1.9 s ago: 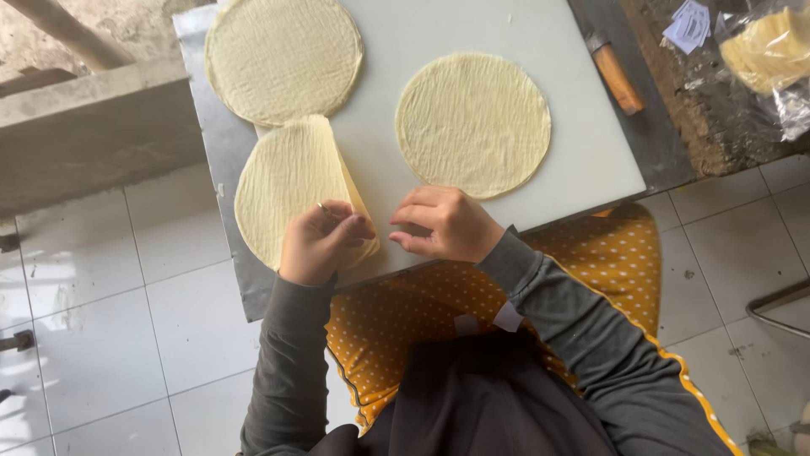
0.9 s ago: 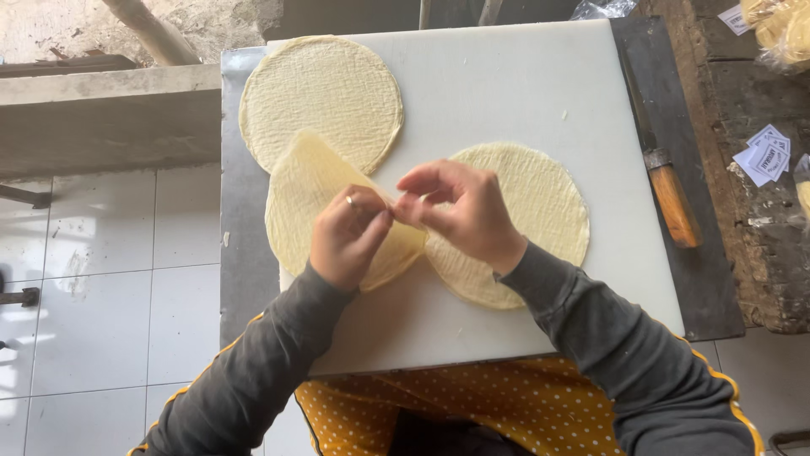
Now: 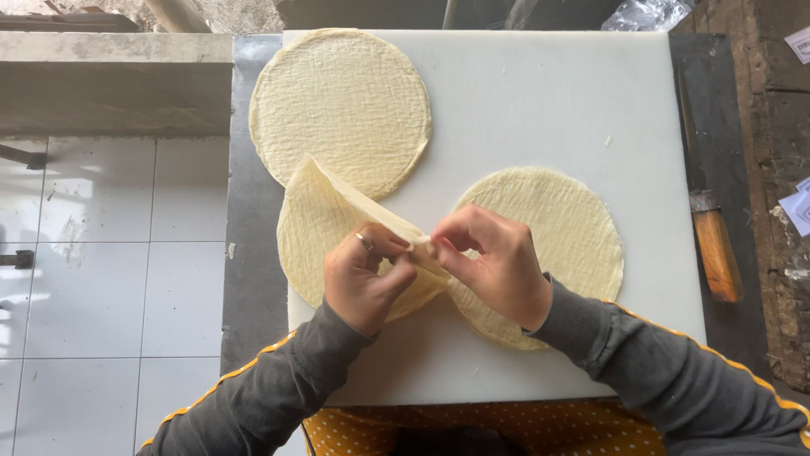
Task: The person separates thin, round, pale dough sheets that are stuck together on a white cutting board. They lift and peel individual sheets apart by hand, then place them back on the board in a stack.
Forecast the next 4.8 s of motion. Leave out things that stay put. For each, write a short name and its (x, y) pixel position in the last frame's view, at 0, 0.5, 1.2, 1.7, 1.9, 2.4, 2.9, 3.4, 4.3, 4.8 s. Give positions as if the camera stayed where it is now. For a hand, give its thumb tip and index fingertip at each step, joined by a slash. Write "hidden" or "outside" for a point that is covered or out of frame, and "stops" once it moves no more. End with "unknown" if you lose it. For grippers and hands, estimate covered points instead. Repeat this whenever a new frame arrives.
thin round pale dough sheet: hidden hidden hidden hidden (466, 230) (454, 259) (456, 236) (472, 268) (480, 261) (473, 271)
thin round pale dough sheet: (348, 237) (348, 238) (438, 225) (444, 202) (430, 210) (440, 220) (427, 228) (430, 261) (426, 264) (422, 278)
left hand: (406, 259)/(398, 258) (429, 260)/(415, 251) (450, 214)/(422, 216) (452, 220)/(440, 215) (422, 201)/(416, 201) (425, 216)/(431, 190) (416, 185)/(409, 190) (450, 224)/(428, 217) (404, 202)/(428, 186) (435, 223)/(429, 208)
right hand: (431, 240)/(436, 236) (421, 260)/(421, 239) (467, 207)/(480, 207) (468, 214)/(469, 209) (479, 192)/(486, 194) (469, 225)/(459, 202) (472, 209)/(465, 203) (453, 233)/(466, 227) (479, 206)/(465, 187) (466, 227)/(454, 209)

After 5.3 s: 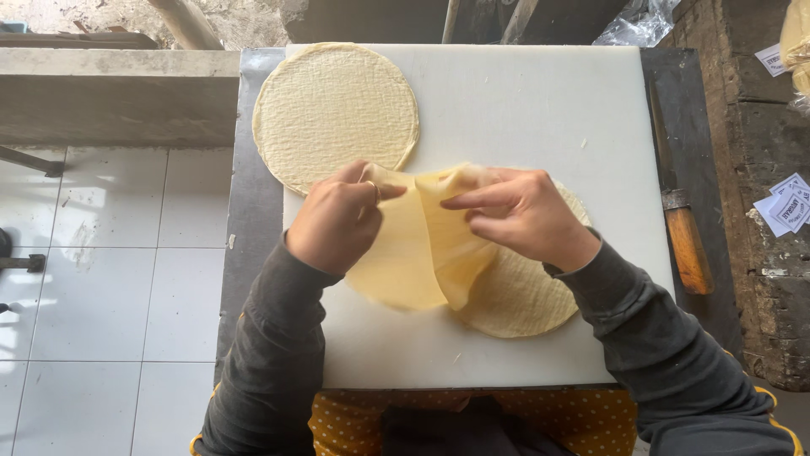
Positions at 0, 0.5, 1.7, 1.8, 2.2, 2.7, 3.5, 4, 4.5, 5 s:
thin round pale dough sheet: (458, 241) (470, 250) (552, 111) (588, 115) (506, 324) (513, 301) (505, 243) (505, 241) (499, 243) (506, 242)
thin round pale dough sheet: (395, 247) (399, 254) (328, 168) stops
left hand: (374, 207)/(401, 191) (404, 203)/(417, 191) (281, 158)/(284, 141) (286, 150)/(272, 139) (491, 353)/(510, 229) (484, 263)/(482, 199) (449, 195)/(442, 143) (449, 193)/(453, 151) (494, 285)/(491, 205) (391, 201)/(378, 196)
right hand: (474, 221)/(452, 201) (468, 216)/(446, 213) (591, 86)/(592, 63) (597, 118)/(597, 94) (562, 359)/(538, 312) (573, 272)/(574, 200) (571, 209)/(582, 160) (559, 211)/(572, 166) (508, 277)/(502, 208) (483, 249)/(487, 206)

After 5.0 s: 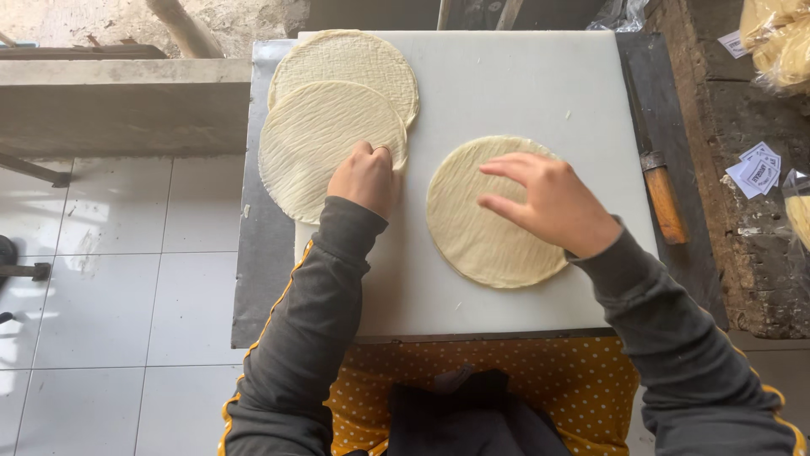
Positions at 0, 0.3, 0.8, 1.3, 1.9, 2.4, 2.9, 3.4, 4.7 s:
thin round pale dough sheet: (332, 151) (355, 151) (354, 157) (361, 154) (360, 156) (357, 159) (359, 157) (360, 157) (370, 171)
left hand: (395, 172)/(382, 167) (414, 165)/(407, 163) (425, 183)/(413, 176) (411, 175)/(411, 176) (417, 178)/(412, 180) (416, 181)/(410, 181) (402, 165)/(396, 161) (421, 157)/(400, 158) (406, 153)/(405, 144)
right hand: (481, 205)/(483, 168) (424, 141)/(420, 140) (419, 155)/(423, 152) (432, 163)/(428, 159) (425, 176)/(424, 178) (423, 173)/(422, 174) (431, 167)/(439, 166) (428, 156)/(426, 154) (426, 155)/(432, 145)

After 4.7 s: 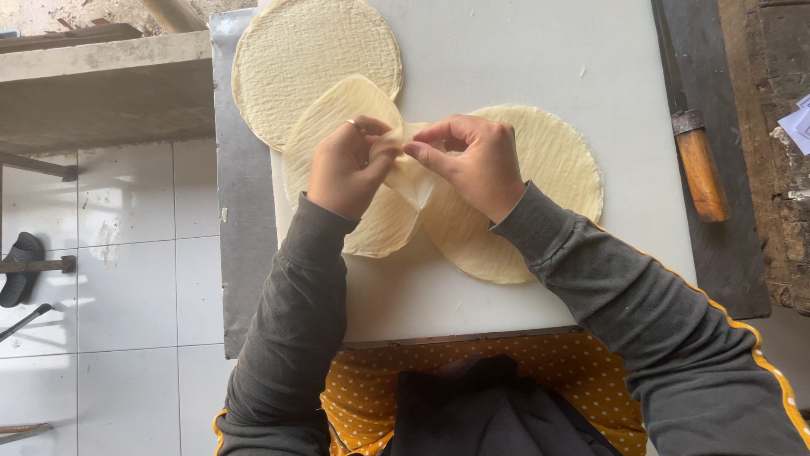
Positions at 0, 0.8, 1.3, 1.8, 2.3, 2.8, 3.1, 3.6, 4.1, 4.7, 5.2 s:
thin round pale dough sheet: (413, 175) (431, 154) (425, 165) (432, 201) (427, 166) (427, 179) (429, 162) (431, 207) (430, 173) (432, 166) (437, 194)
thin round pale dough sheet: (354, 165) (373, 159) (379, 171) (383, 189) (378, 178) (384, 191) (381, 173) (388, 209) (381, 178) (374, 159) (392, 183)
left hand: (389, 147)/(387, 134) (416, 146)/(396, 139) (368, 114)/(367, 119) (406, 144)/(398, 127) (372, 116)/(358, 110) (386, 127)/(377, 117) (379, 125)/(370, 118) (414, 150)/(398, 140) (370, 125)/(363, 112) (364, 121)/(345, 125) (414, 157)/(404, 139)
right hand: (411, 147)/(417, 134) (422, 136)/(423, 119) (433, 113)/(436, 115) (414, 139)/(423, 131) (434, 113)/(433, 116) (428, 130)/(430, 130) (439, 109)/(432, 115) (422, 142)/(428, 146) (443, 117)/(434, 119) (445, 115)/(445, 120) (420, 147)/(424, 148)

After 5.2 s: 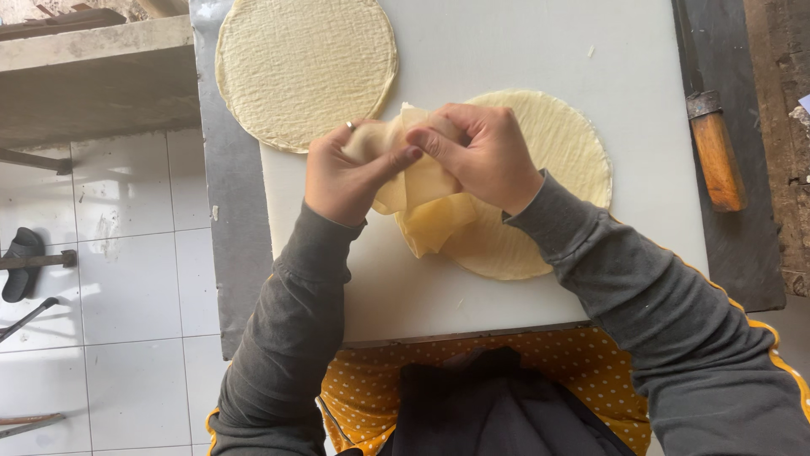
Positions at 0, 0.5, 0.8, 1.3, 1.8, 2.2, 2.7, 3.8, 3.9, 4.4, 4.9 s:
thin round pale dough sheet: (433, 187) (446, 120) (445, 163) (434, 171) (452, 147) (442, 171) (448, 176) (452, 172) (456, 169) (465, 150) (508, 102)
thin round pale dough sheet: (386, 177) (373, 139) (382, 157) (385, 171) (369, 152) (390, 165) (387, 173) (385, 166) (385, 169) (376, 159) (312, 142)
left hand: (407, 150)/(398, 131) (342, 104)/(333, 110) (407, 163)/(382, 118) (397, 140)/(384, 134) (328, 108)/(327, 109) (399, 141)/(387, 105) (384, 134)/(380, 131) (390, 141)/(384, 126) (384, 138)/(381, 127) (356, 126)/(350, 112) (280, 121)/(281, 116)
right hand: (414, 139)/(419, 140) (466, 77)/(471, 99) (439, 138)/(434, 118) (427, 138)/(424, 132) (473, 91)/(467, 95) (442, 115)/(433, 123) (433, 126)/(436, 113) (440, 139)/(436, 124) (447, 131)/(443, 121) (470, 101)/(472, 102) (538, 64)/(534, 73)

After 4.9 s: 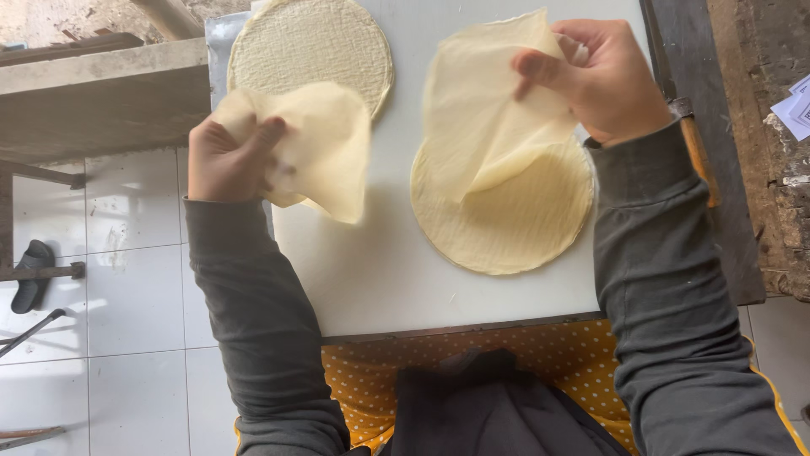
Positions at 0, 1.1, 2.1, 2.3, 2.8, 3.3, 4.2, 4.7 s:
thin round pale dough sheet: (494, 104) (587, 132) (504, 186) (503, 187) (493, 194) (493, 194) hidden hidden
thin round pale dough sheet: (310, 146) (312, 166) (312, 166) (312, 166) (312, 166) (331, 169) (497, 196) (503, 183)
left hand: (280, 125)/(281, 121) (450, 170)/(435, 164) (425, 241)/(433, 238) (428, 244)/(428, 237) (372, 172)/(365, 172) (303, 165)/(275, 159) (446, 164)/(432, 122) (437, 146)/(424, 104)
right hand: (521, 69)/(518, 78) (642, 141)/(659, 131) (561, 249)/(557, 242) (558, 267)/(560, 254) (480, 210)/(488, 199) (350, 143)/(365, 125) (549, 134)/(557, 119) (571, 136)/(574, 106)

